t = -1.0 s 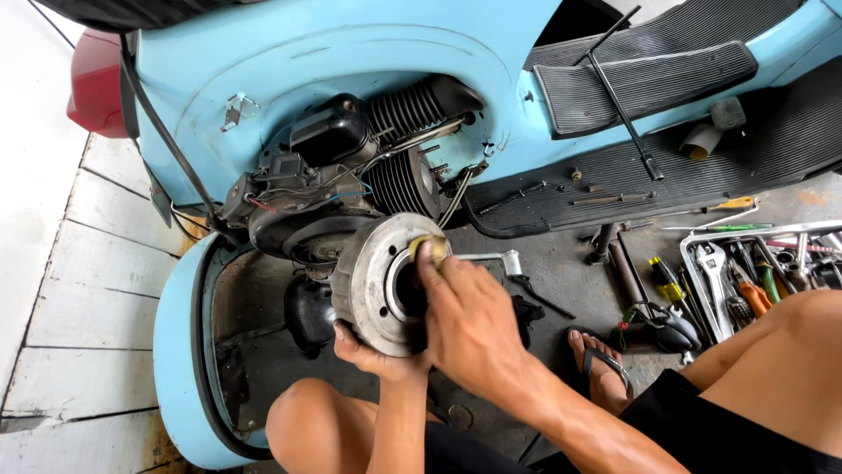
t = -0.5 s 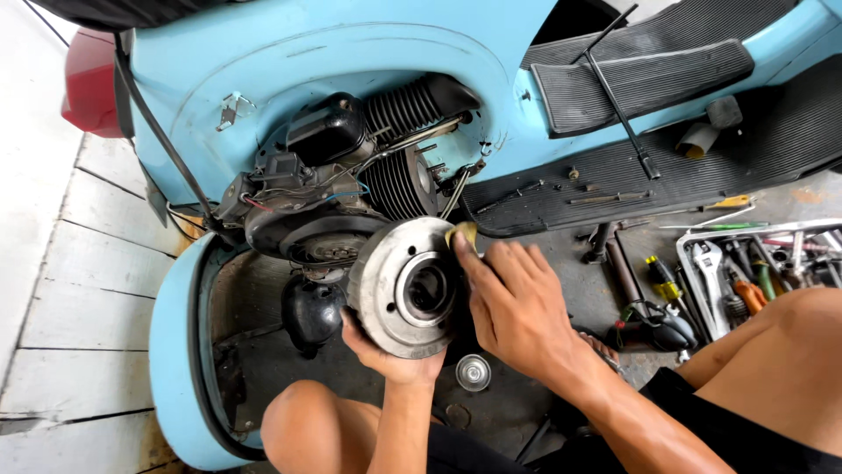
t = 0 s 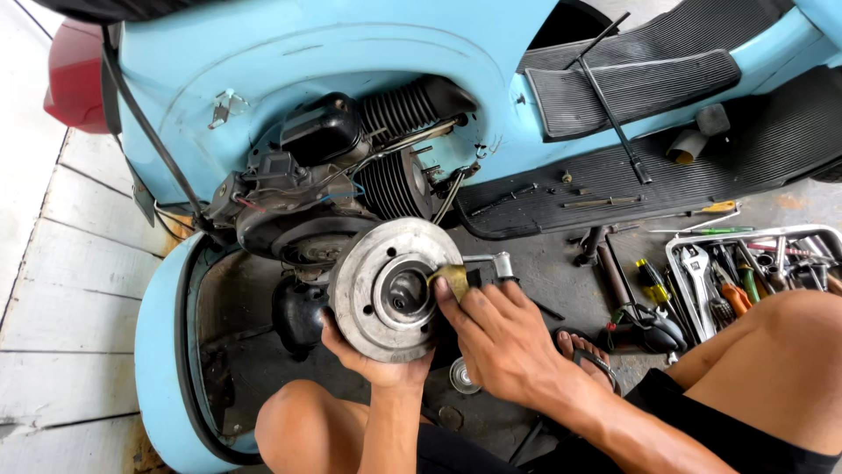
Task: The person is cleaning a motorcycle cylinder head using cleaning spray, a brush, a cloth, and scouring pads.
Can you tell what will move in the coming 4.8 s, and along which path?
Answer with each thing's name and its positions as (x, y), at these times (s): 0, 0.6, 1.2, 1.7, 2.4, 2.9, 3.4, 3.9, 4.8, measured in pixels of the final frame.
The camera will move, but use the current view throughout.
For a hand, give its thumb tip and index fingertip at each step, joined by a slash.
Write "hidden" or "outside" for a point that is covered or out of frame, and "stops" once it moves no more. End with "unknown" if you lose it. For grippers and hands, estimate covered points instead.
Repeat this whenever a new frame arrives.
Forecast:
small yellow-green scouring pad: (450, 279) (446, 278) (455, 274) (447, 256) (455, 273) (445, 255) (445, 256) (444, 257) (433, 257)
left hand: (330, 311)/(358, 263) (319, 312)/(344, 265) (322, 306)/(344, 259) (329, 308)/(351, 267) (325, 310)/(343, 268) (332, 312)/(348, 270) (331, 313)/(378, 256) stops
right hand: (464, 321)/(432, 292) (455, 317)/(435, 277) (468, 314)/(437, 289) (467, 295)/(430, 271) (477, 313)/(439, 288) (465, 298)/(432, 278) (454, 294)/(427, 260) (455, 299)/(431, 256) (446, 299)/(421, 259)

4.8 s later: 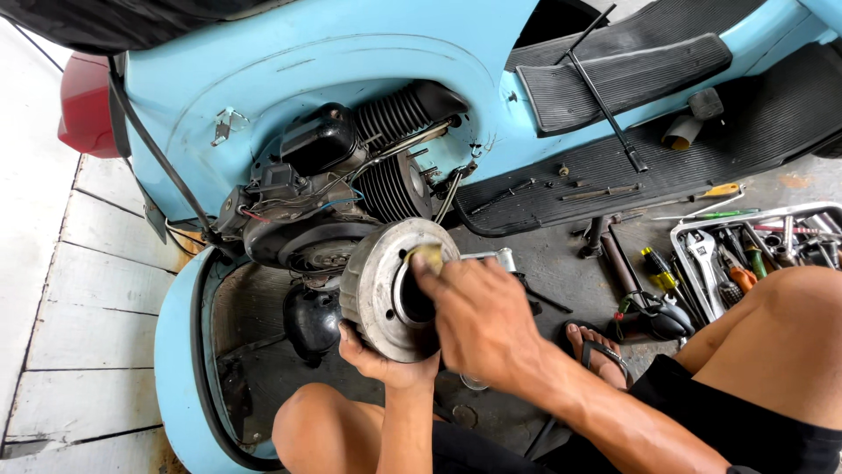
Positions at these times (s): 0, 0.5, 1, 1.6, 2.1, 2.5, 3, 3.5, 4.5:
small yellow-green scouring pad: (428, 258) (421, 259) (423, 261) (438, 256) (447, 257) (450, 288) (457, 297) (463, 293) (452, 268)
left hand: (342, 328)/(376, 264) (342, 327)/(370, 269) (351, 325)/(381, 262) (338, 339)/(369, 268) (331, 313)/(364, 265) (326, 304)/(360, 260) (333, 306)/(362, 264) (337, 312)/(376, 257) (332, 318)/(366, 262)
right hand: (443, 297)/(417, 260) (435, 301)/(409, 261) (437, 309)/(413, 271) (451, 300)/(427, 262) (468, 290)/(432, 274) (477, 326)/(451, 316) (477, 334)/(454, 328) (465, 333)/(450, 294) (450, 308)/(440, 270)

